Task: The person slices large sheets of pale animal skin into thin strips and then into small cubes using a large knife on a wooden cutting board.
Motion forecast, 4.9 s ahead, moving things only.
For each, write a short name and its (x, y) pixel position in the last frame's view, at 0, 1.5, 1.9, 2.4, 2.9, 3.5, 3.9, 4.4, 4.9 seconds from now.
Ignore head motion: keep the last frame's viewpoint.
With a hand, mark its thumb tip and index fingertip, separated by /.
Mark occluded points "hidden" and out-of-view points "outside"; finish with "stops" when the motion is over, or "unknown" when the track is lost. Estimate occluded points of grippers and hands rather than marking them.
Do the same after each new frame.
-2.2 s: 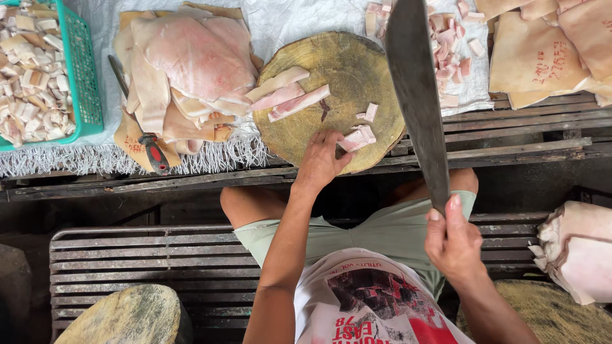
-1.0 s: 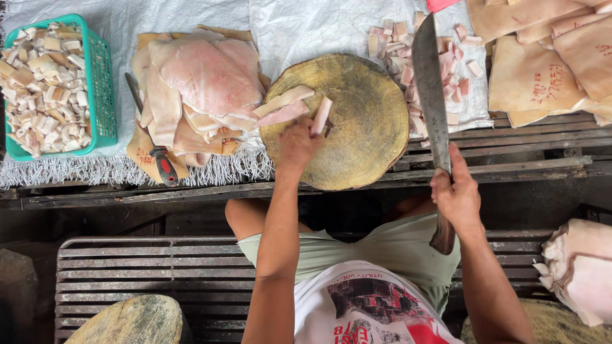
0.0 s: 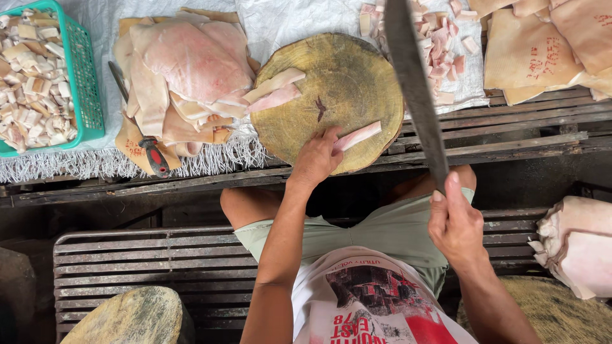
large machete knife: (419, 96) (385, 117) (362, 147) (364, 138) (359, 146) (408, 60) (354, 73) (370, 86) (399, 101)
pink skin strip: (358, 136) (353, 135) (353, 135) (357, 131) (354, 115) hidden hidden hidden hidden
pink skin strip: (275, 97) (275, 97) (275, 97) (275, 97) (275, 97) (275, 97) (275, 97) (275, 61) (355, 104)
left hand: (341, 155)/(339, 131) (339, 153)/(336, 144) (339, 153)/(335, 149) (340, 157)/(333, 144) (334, 162)/(328, 157) (331, 137)/(327, 129) (326, 116)/(314, 95) (277, 77)/(265, 60) (339, 122)/(350, 105)
right hand: (439, 200)/(455, 175) (418, 201)/(425, 168) (404, 209)/(397, 180) (402, 214)/(396, 185) (413, 205)/(407, 177) (427, 121)/(432, 91) (375, 117)/(374, 87) (381, 126)/(384, 95) (407, 159)/(417, 124)

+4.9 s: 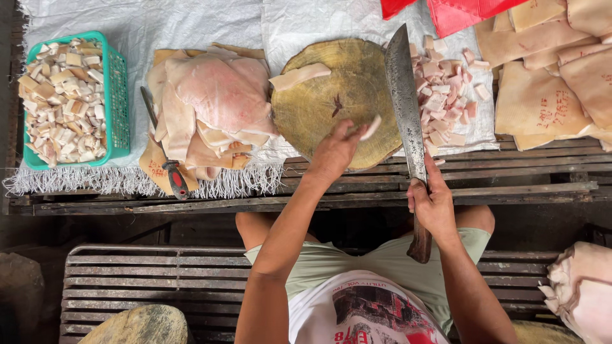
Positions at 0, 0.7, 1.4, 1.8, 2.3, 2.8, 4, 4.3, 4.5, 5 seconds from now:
large machete knife: (409, 129) (377, 141) (387, 140) (372, 144) (394, 123) (386, 122) (426, 131) (424, 133) (415, 137) (388, 138)
pink skin strip: (369, 129) (362, 143) (362, 142) (359, 145) (354, 146) (350, 143) hidden hidden hidden hidden
pale beige skin strip: (300, 75) (300, 75) (300, 75) (300, 75) (300, 75) (300, 75) (315, 79) (361, 116) (368, 140) (363, 142)
left hand: (352, 145)/(363, 130) (352, 156)/(349, 129) (354, 153)/(351, 141) (356, 153)/(349, 143) (345, 160)/(342, 146) (343, 155)/(339, 146) (301, 87)/(297, 79) (350, 132)/(352, 126) (348, 151)/(353, 145) (351, 159)/(348, 143)
right hand: (415, 183)/(426, 151) (408, 208)/(407, 176) (416, 201)/(415, 170) (402, 208)/(399, 177) (409, 206)/(422, 185) (406, 204)/(417, 183) (431, 184)/(442, 158) (430, 193)/(442, 164) (429, 199)/(438, 168) (414, 205)/(414, 174)

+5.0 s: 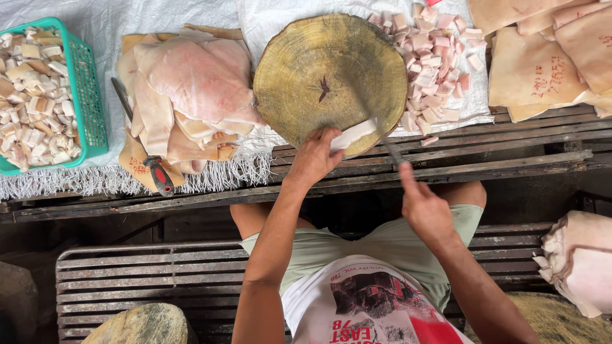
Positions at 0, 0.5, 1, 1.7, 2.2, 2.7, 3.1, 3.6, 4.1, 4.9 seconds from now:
large machete knife: (379, 127) (374, 126) (359, 137) (355, 139) (346, 136) (341, 137) (354, 150) (430, 91) (361, 123) (454, 113)
pale beige skin strip: (353, 135) (353, 134) (348, 135) (344, 141) (341, 137) (343, 133) (350, 126) hidden hidden hidden
large pink skin sheet: (199, 79) (199, 79) (199, 79) (199, 79) (199, 79) (199, 79) (199, 79) (199, 79) (187, 83) (346, 116)
left hand: (342, 152)/(338, 135) (343, 152)/(339, 137) (343, 151)/(338, 139) (336, 155)/(330, 142) (336, 153)/(330, 142) (334, 156)/(321, 141) (313, 147)/(308, 139) (268, 118)/(264, 102) (220, 106)/(215, 84) (326, 123)/(325, 119)
right hand: (409, 196)/(408, 163) (405, 197)/(405, 166) (401, 201)/(399, 169) (397, 207)/(393, 172) (389, 207)/(382, 173) (385, 206)/(378, 175) (401, 217)/(396, 186) (432, 150)/(448, 122) (375, 163)/(382, 138) (445, 183)/(462, 153)

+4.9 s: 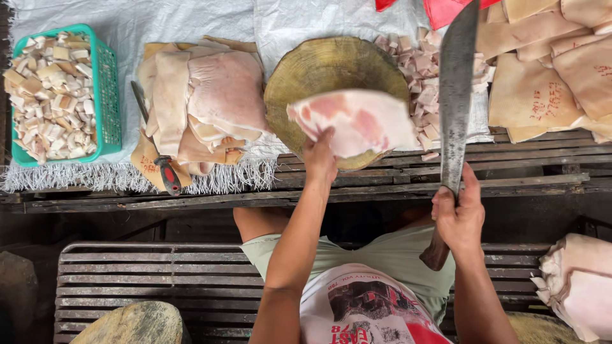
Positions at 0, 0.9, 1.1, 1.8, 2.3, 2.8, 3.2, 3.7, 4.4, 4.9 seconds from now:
large machete knife: (454, 124) (384, 102) (515, 132) (374, 119) (346, 131) (507, 147) (344, 126) (341, 116) (347, 115) (341, 105)
large pink skin sheet: (352, 121) (343, 129) (348, 128) (355, 126) (354, 124) (348, 122) (351, 121) (365, 116) stops
red-streaked skin piece: hidden hidden hidden hidden hidden hidden hidden (347, 148) (324, 131) (324, 133)
left hand: (331, 127)/(330, 124) (330, 141)/(330, 141) (331, 140)/(330, 140) (332, 138)/(331, 136) (335, 137)/(319, 133) (324, 136)/(302, 129) (326, 125)/(303, 118) (340, 150)/(345, 146) (299, 123)/(289, 114) (298, 122)/(288, 114)
right hand: (443, 192)/(461, 164) (413, 187)/(428, 159) (415, 186)/(437, 166) (395, 181)/(400, 153) (381, 197)/(377, 167) (397, 188)/(401, 159) (380, 196)/(377, 161) (374, 178)/(371, 144) (377, 181)/(377, 151) (384, 186)/(390, 157)

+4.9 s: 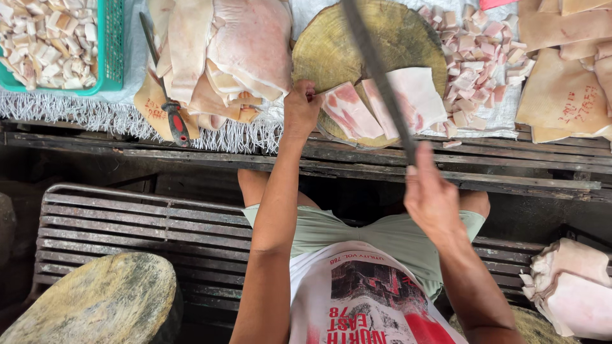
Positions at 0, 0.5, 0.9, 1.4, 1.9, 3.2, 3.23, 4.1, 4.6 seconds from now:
large machete knife: (381, 81) (363, 118) (359, 101) (402, 79) (375, 117) (411, 109) (411, 109) (472, 88) (412, 103)
large pink skin sheet: (414, 98) (414, 98) (414, 98) (414, 98) (420, 91) (445, 83) stops
red-streaked skin piece: (348, 111) (354, 126) (355, 121) (358, 127) (353, 130) (363, 127) (363, 132) (365, 128) (368, 126)
left hand: (321, 95)/(312, 85) (343, 113)/(338, 101) (344, 114)/(347, 105) (343, 114)/(340, 107) (334, 119)/(330, 107) (348, 128)/(348, 124) (347, 130)/(347, 126) (348, 134)/(343, 126) (352, 129)/(351, 124)
right hand: (412, 175)/(427, 145) (398, 175)/(399, 145) (391, 162)/(391, 131) (427, 169)/(441, 141) (409, 184)/(411, 157) (430, 173)/(435, 144) (429, 173)/(435, 144) (439, 182)/(463, 159) (434, 179)/(443, 147)

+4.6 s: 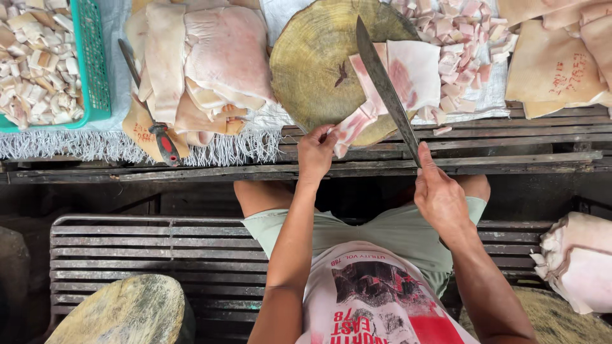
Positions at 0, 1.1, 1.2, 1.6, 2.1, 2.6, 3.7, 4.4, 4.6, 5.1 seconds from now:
large machete knife: (390, 100) (375, 117) (389, 103) (365, 114) (379, 106) (464, 84) (391, 103) (435, 114) (437, 127) (361, 155)
small pink skin strip: (366, 80) (366, 80) (366, 80) (366, 80) (366, 80) (366, 80) (366, 80) (372, 83) (370, 86) (305, 75)
left hand: (336, 132)/(335, 127) (335, 130)/(333, 124) (338, 131)/(339, 127) (343, 126)/(338, 121) (345, 125)/(341, 125) (343, 128)/(338, 125) (335, 130)/(329, 115) (354, 89)/(371, 57) (358, 90)/(360, 74) (307, 75)/(309, 69)
right hand: (422, 174)/(425, 141) (409, 190)/(408, 154) (419, 179)/(426, 144) (401, 190)/(400, 159) (409, 188)/(418, 163) (437, 194)/(463, 173) (420, 196)/(432, 170) (434, 177)/(451, 146) (438, 181)/(454, 152) (404, 210)/(400, 182)

